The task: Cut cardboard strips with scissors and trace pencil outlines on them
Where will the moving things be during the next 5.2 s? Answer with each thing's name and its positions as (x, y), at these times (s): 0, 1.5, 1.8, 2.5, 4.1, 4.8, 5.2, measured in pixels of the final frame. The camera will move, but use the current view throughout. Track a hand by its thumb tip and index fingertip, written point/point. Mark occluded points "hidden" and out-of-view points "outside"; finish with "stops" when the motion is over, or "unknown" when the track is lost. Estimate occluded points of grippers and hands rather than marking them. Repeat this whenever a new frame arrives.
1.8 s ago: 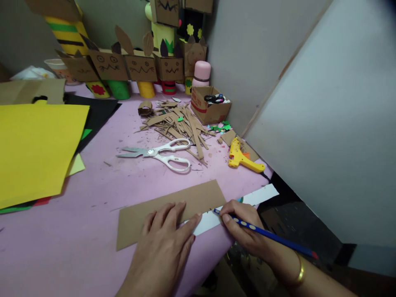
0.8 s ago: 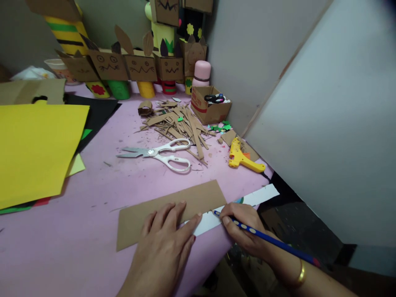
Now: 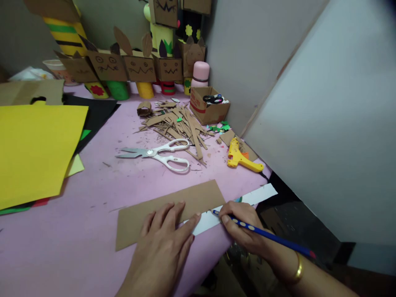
blue pencil: (262, 233) (247, 222) (249, 232) outside (165, 242) (50, 167) (40, 165)
narrow cardboard strip, white on one side: (226, 210) (238, 229) (246, 259) (226, 274) outside stops
left hand: (186, 233)/(198, 216) (189, 266)/(186, 239) (190, 268)/(186, 238) (110, 256)/(139, 210) (135, 255)/(152, 219) (57, 181)/(73, 175) (57, 176)/(60, 162)
right hand: (226, 215)/(221, 225) (246, 218)/(233, 210) unknown

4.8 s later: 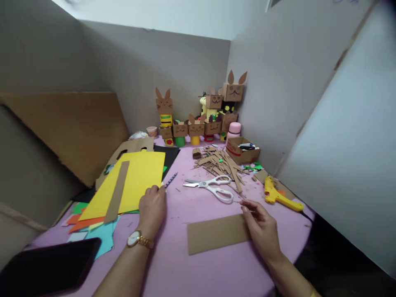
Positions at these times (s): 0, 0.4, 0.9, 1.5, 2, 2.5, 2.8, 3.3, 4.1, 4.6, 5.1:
blue pencil: (168, 183) (167, 182) (169, 184) (159, 189) (159, 189) (159, 189) (159, 189) (171, 194) (194, 204) (276, 275) (314, 281)
wide brown cardboard rectangle: (223, 233) (226, 230) (230, 223) (190, 190) (209, 213) (232, 246) (227, 240) (225, 243) (216, 247) (223, 248) (222, 272)
narrow cardboard strip, white on one side: (118, 190) (118, 190) (118, 190) (118, 190) (118, 190) (116, 187) (119, 184) (165, 183) (184, 179) (204, 227) (231, 282)
left hand: (163, 193)/(166, 191) (166, 190)/(164, 182) (171, 190)/(168, 180) (185, 187)/(186, 187) (202, 206)/(205, 205) (127, 191)/(118, 186) (124, 194)/(120, 195) (163, 196)/(155, 192) (182, 213)/(180, 215) (188, 258)/(191, 245) outside/(209, 275)
right hand: (245, 208)/(241, 203) (255, 211)/(248, 208) (256, 222)/(263, 215) (217, 184)/(215, 194) (221, 194)/(217, 199) (251, 241)/(240, 237) (247, 234)/(240, 231) (241, 243)/(242, 235) (219, 223)/(213, 198) (259, 264)/(259, 261) (294, 267)/(290, 266)

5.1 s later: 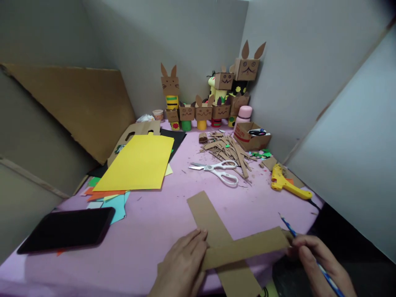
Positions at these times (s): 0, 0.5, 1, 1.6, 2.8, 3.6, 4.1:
blue pencil: (311, 257) (280, 235) (276, 225) (281, 222) (289, 214) (292, 214) (295, 201)
narrow cardboard strip, white on one side: (229, 252) (217, 233) (208, 223) (211, 222) (220, 215) (223, 213) (227, 207)
left hand: (196, 264)/(209, 244) (192, 254)/(195, 232) (169, 248)/(170, 225) (168, 244)/(174, 241) (178, 246)/(185, 240) (182, 245)/(184, 228) (192, 231)/(198, 220)
right hand: (292, 244)/(288, 244) (248, 217)/(257, 219) (248, 211)/(258, 210) (254, 206)/(260, 206) (267, 198)/(269, 194) (269, 199)/(274, 194) (281, 187)/(283, 182)

